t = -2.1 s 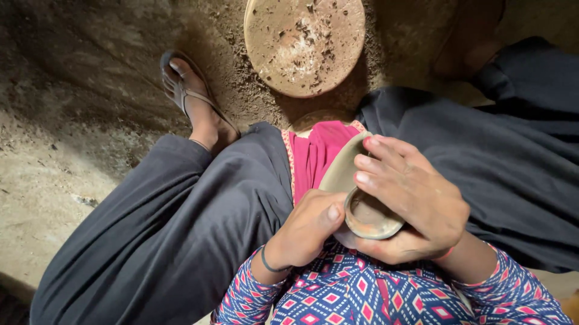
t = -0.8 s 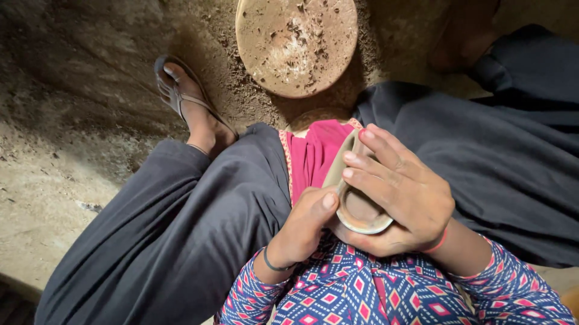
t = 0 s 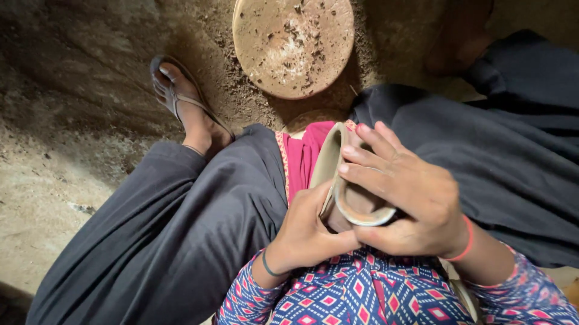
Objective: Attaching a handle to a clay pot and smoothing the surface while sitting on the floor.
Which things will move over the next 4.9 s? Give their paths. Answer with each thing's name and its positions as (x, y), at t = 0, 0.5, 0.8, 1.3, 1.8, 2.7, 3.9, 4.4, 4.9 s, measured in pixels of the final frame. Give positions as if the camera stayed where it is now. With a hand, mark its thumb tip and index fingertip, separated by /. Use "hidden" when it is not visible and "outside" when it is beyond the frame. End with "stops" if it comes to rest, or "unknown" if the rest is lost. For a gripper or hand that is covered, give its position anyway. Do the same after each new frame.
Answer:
small round clay pot: (348, 176) (337, 164) (348, 168) (349, 172) (361, 185) (348, 181) (339, 178) (350, 186) (355, 195)
metal ring scraper: (365, 200) (361, 192) (418, 186) (382, 206) (394, 216) (396, 218) (417, 214) (427, 187) (383, 200)
left hand: (365, 236)/(365, 186) (363, 221)/(353, 183) (357, 225)/(351, 171) (355, 231)/(353, 168) (368, 236)/(372, 172) (357, 242)/(365, 179) (277, 191)/(328, 133) (294, 213)/(355, 137) (353, 240)/(371, 181)
right hand: (360, 216)/(351, 165) (353, 201)/(355, 153) (398, 178)/(410, 130) (360, 220)/(371, 164) (374, 216)/(386, 170) (366, 234)/(368, 176) (392, 218)/(411, 169) (415, 204)/(432, 144) (383, 217)/(357, 158)

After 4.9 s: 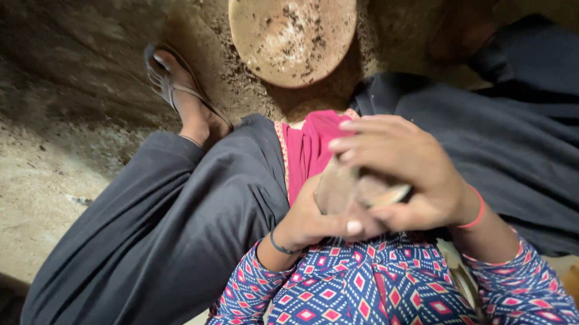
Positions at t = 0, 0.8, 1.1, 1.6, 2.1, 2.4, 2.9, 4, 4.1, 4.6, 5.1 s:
small round clay pot: (355, 185) (347, 167) (344, 163) (345, 164) (337, 165) (329, 158) (340, 169) (348, 160) (347, 163) (353, 175) (379, 191)
metal ring scraper: (384, 190) (387, 128) (388, 110) (393, 209) (369, 160) (383, 174) (396, 189) (374, 190) (369, 188) (392, 178) (388, 164)
left hand: (352, 231)/(370, 170) (302, 179)/(339, 157) (299, 160)/(333, 126) (287, 153)/(322, 128) (329, 201)/(353, 194) (285, 175)/(309, 144) (347, 208)/(363, 178) (358, 194)/(376, 156) (319, 188)/(369, 155) (338, 203)/(383, 184) (383, 247)/(365, 233)
right hand: (384, 207)/(357, 146) (357, 151)/(347, 110) (400, 98)/(368, 92) (380, 229)/(387, 179) (353, 190)/(347, 120) (378, 201)/(380, 137) (372, 238)/(361, 168) (352, 207)/(365, 153) (353, 189)/(367, 140) (376, 166)/(379, 118) (387, 130)/(368, 139)

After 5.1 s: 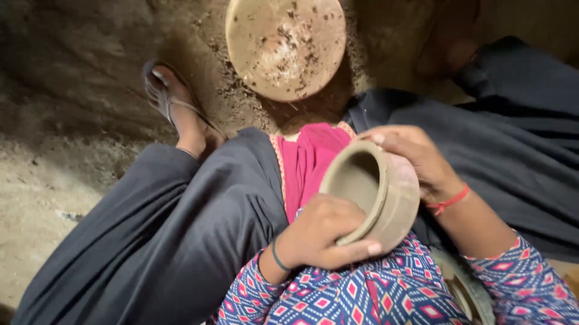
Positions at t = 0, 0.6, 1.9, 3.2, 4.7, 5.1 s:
small round clay pot: (371, 197) (348, 173) (348, 173) (332, 164) (331, 174) (280, 155)
metal ring scraper: (379, 171) (375, 155) (374, 165) (352, 176) (352, 160) (346, 79)
left hand: (376, 252)/(358, 238) (341, 210)/(359, 194) (331, 206)/(362, 202) (306, 176)/(347, 154) (337, 181)/(350, 184) (271, 183)/(284, 201)
right hand: (378, 138)/(360, 148) (361, 160)/(365, 123) (364, 164)/(363, 122) (350, 176)/(349, 134) (340, 167)/(338, 129) (290, 135)/(277, 108)

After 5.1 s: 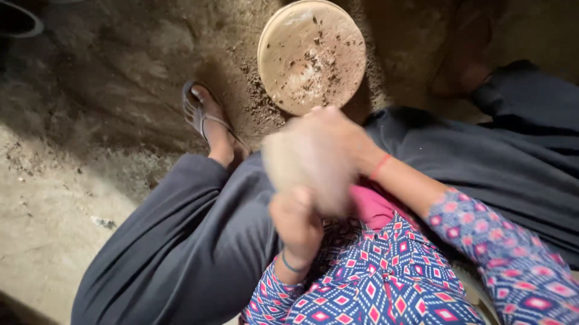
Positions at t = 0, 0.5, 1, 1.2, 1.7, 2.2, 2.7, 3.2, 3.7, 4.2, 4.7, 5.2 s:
small round clay pot: (309, 170) (253, 170) (264, 146) (282, 133) (299, 100) (317, 60) (317, 57) (314, 59) (315, 75) (334, 71) (333, 72) (329, 80)
metal ring scraper: (367, 103) (359, 30) (343, 26) (336, 24) (318, 19) (358, 42) (358, 39) (368, 33) (378, 28) (388, 22) (365, 33) (300, 66)
left hand: (302, 194)/(312, 211) (239, 181)/(246, 156) (251, 152)/(258, 134) (269, 129)/(279, 116) (343, 114)/(328, 117) (339, 92)/(341, 74) (354, 66)/(346, 62) (347, 74)/(344, 68) (341, 91)/(339, 82) (373, 86)/(358, 62) (369, 85)/(362, 74) (362, 101)/(358, 96)
right hand: (314, 153)/(303, 129) (346, 34)/(360, 1) (271, 125)/(244, 110) (286, 125)/(263, 102) (304, 28)/outside (376, 31)/(352, 19) (378, 32)/(357, 14) outside (265, 77)/(262, 76) (408, 9)/outside (380, 28)/(354, 18) (292, 67)/(283, 71)

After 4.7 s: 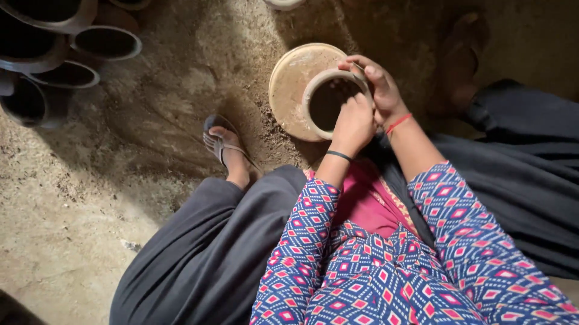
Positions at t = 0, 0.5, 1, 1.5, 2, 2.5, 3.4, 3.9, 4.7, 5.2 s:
small round clay pot: (337, 104) (335, 111) (335, 103) (333, 104) (333, 107) (326, 106) (323, 114) (325, 107) (318, 104) (323, 106)
metal ring scraper: (359, 71) (307, 100) (309, 90) (361, 77) (358, 79) (355, 81) (346, 82) (342, 83) (334, 72) (293, 87)
left hand: (370, 113)/(362, 104) (366, 127)/(363, 123) (370, 121)/(369, 110) (363, 112)/(359, 99) (358, 134)/(358, 122) (363, 107)/(351, 103) (347, 138)/(347, 130) (349, 134)/(349, 118) (353, 122)/(336, 95) (350, 127)/(347, 114)
right hand: (371, 67)/(350, 60) (299, 102)/(292, 105) (312, 108)/(294, 100) (363, 79)/(357, 57) (297, 124)/(288, 120) (356, 83)/(343, 69) (303, 138)/(289, 136) (344, 97)/(332, 73) (337, 85)/(323, 67) (295, 91)/(284, 79)

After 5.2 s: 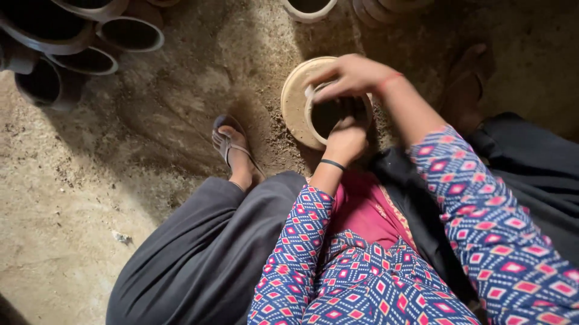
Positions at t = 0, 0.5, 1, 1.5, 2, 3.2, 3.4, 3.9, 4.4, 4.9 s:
metal ring scraper: (316, 90) (330, 88) (357, 86) (318, 93) (374, 110) (314, 110) (304, 110) (364, 94) (296, 109) (367, 99)
left hand: (363, 135)/(361, 123) (357, 138)/(356, 137) (353, 131)/(358, 121) (332, 134)/(329, 139) (368, 124)/(353, 94) (352, 143)/(351, 136) (353, 141)/(363, 118) (350, 135)/(357, 116) (326, 131)/(325, 129) (362, 121)/(359, 113)
right hand: (318, 95)/(307, 82) (337, 101)/(315, 80) (355, 99)/(351, 71) (322, 106)/(305, 87) (375, 123)/(371, 98) (314, 143)/(300, 142) (313, 127)/(290, 119) (362, 106)/(359, 77) (298, 123)/(281, 105) (361, 104)/(367, 76)

